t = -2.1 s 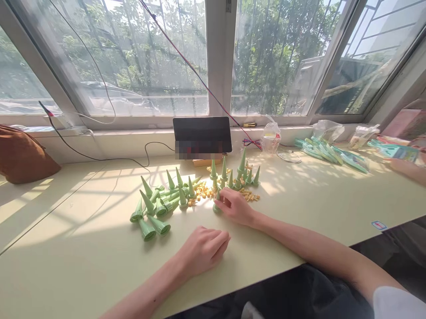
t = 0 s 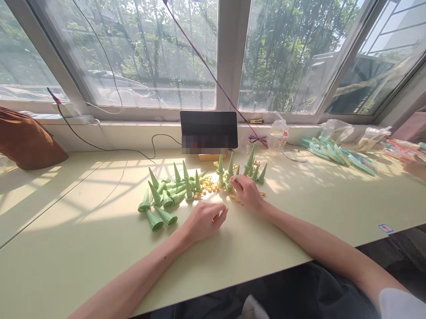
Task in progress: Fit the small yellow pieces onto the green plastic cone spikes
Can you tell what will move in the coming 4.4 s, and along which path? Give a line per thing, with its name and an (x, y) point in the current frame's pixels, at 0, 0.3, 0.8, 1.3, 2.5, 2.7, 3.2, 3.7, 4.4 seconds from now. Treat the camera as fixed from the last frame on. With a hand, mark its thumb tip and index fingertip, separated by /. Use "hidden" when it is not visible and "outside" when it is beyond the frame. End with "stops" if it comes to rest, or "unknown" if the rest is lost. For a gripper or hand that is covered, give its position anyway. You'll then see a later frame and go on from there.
bunch of small yellow pieces: (259, 194) (259, 194) (259, 194) (259, 194) (259, 194) (259, 194) (240, 199) (237, 201) (233, 204)
left hand: (224, 210)/(218, 221) (224, 210)/(219, 220) (222, 205)/(224, 206) (215, 203)/(226, 193) (219, 204)/(223, 205) stops
right hand: (233, 180)/(234, 188) (232, 182)/(241, 191) (235, 178)/(242, 187) (231, 183)/(242, 193) (226, 195)/(226, 199) (228, 199)/(233, 205) (249, 199)/(254, 194) (240, 214)/(240, 197) (240, 219)/(237, 197)

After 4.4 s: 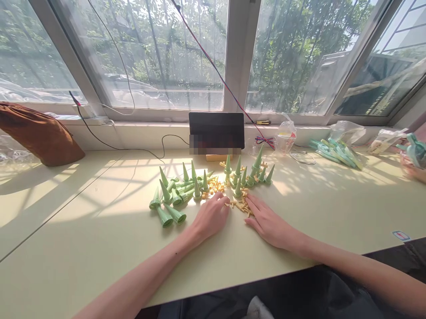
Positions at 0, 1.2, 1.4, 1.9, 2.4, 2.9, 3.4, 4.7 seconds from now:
green plastic cone spike: (238, 189) (238, 189) (238, 189) (246, 185) (253, 185) stops
green plastic cone spike: (197, 190) (197, 190) (197, 190) (197, 190) (197, 190) (196, 187) (194, 185) (225, 201)
bunch of small yellow pieces: (240, 204) (227, 194) (226, 189) (229, 203) (226, 201) (221, 188) stops
left hand: (226, 205)/(231, 206) (222, 195)/(224, 200) (222, 195)/(225, 198) (224, 197)/(226, 202) (228, 206)/(228, 203) (212, 188)/(213, 186) (199, 183)/(199, 178) (228, 202)/(225, 210)
right hand: (245, 219)/(243, 198) (217, 212)/(209, 211) (220, 208)/(210, 204) (232, 206)/(227, 194) (236, 202)/(228, 197) (228, 196)/(223, 198) (229, 194)/(221, 192) (232, 196)/(220, 192)

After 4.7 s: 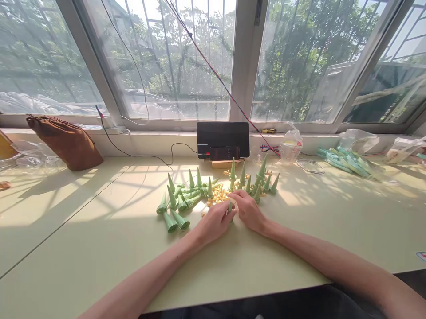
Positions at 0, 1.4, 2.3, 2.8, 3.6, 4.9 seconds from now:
green plastic cone spike: (230, 208) (225, 202) (224, 202) (226, 206) (224, 200) (229, 194)
left hand: (233, 210)/(231, 218) (226, 195)/(226, 201) (224, 194)/(227, 195) (224, 201)/(230, 201) (226, 201)/(229, 205) (229, 204)/(229, 208)
right hand: (238, 203)/(225, 199) (235, 201)/(233, 203) (235, 200)/(232, 203) (234, 203)/(232, 207) (233, 201)/(234, 205) (235, 197)/(237, 201)

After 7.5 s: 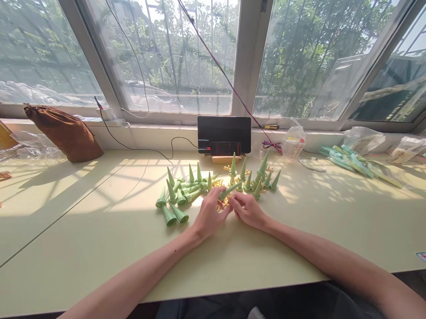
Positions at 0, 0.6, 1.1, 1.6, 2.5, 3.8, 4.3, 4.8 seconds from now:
left hand: (231, 204)/(229, 191) (230, 205)/(234, 188) (225, 194)/(229, 195) (226, 194)/(229, 199) (226, 194)/(226, 203) (229, 199)/(230, 196) (229, 200)/(224, 209) (229, 200)/(233, 200)

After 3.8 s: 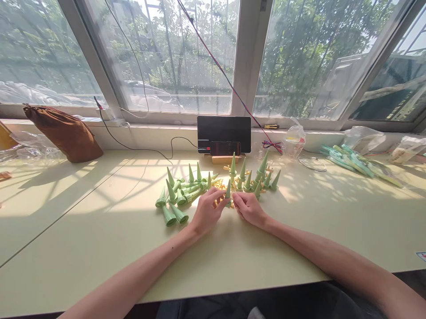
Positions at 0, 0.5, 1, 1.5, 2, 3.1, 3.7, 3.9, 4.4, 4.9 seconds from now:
green plastic cone spike: (228, 192) (228, 198) (229, 197) (228, 200) stops
left hand: (229, 199)/(231, 196) (229, 200)/(224, 209) (229, 200)/(233, 200) (230, 203)/(228, 208) (229, 203)/(230, 205) (230, 202)/(229, 208) (232, 203)/(223, 212) (234, 203)/(222, 211) (230, 206)/(232, 209) (233, 203)/(223, 212)

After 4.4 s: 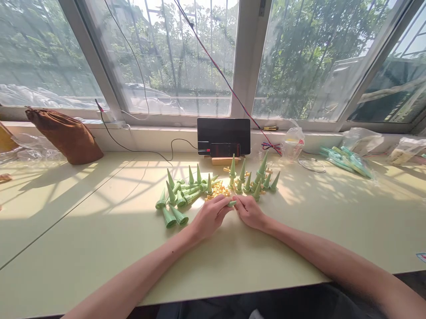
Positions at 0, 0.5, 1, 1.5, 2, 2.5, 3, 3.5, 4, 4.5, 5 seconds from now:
left hand: (230, 207)/(232, 211) (233, 205)/(223, 213) (233, 208)/(227, 216) (234, 207)/(225, 215) (234, 204)/(226, 214) (233, 210)/(230, 218) (234, 203)/(223, 213) (232, 210)/(231, 218) (233, 203)/(224, 213) (233, 209)/(228, 218) (235, 201)/(227, 212)

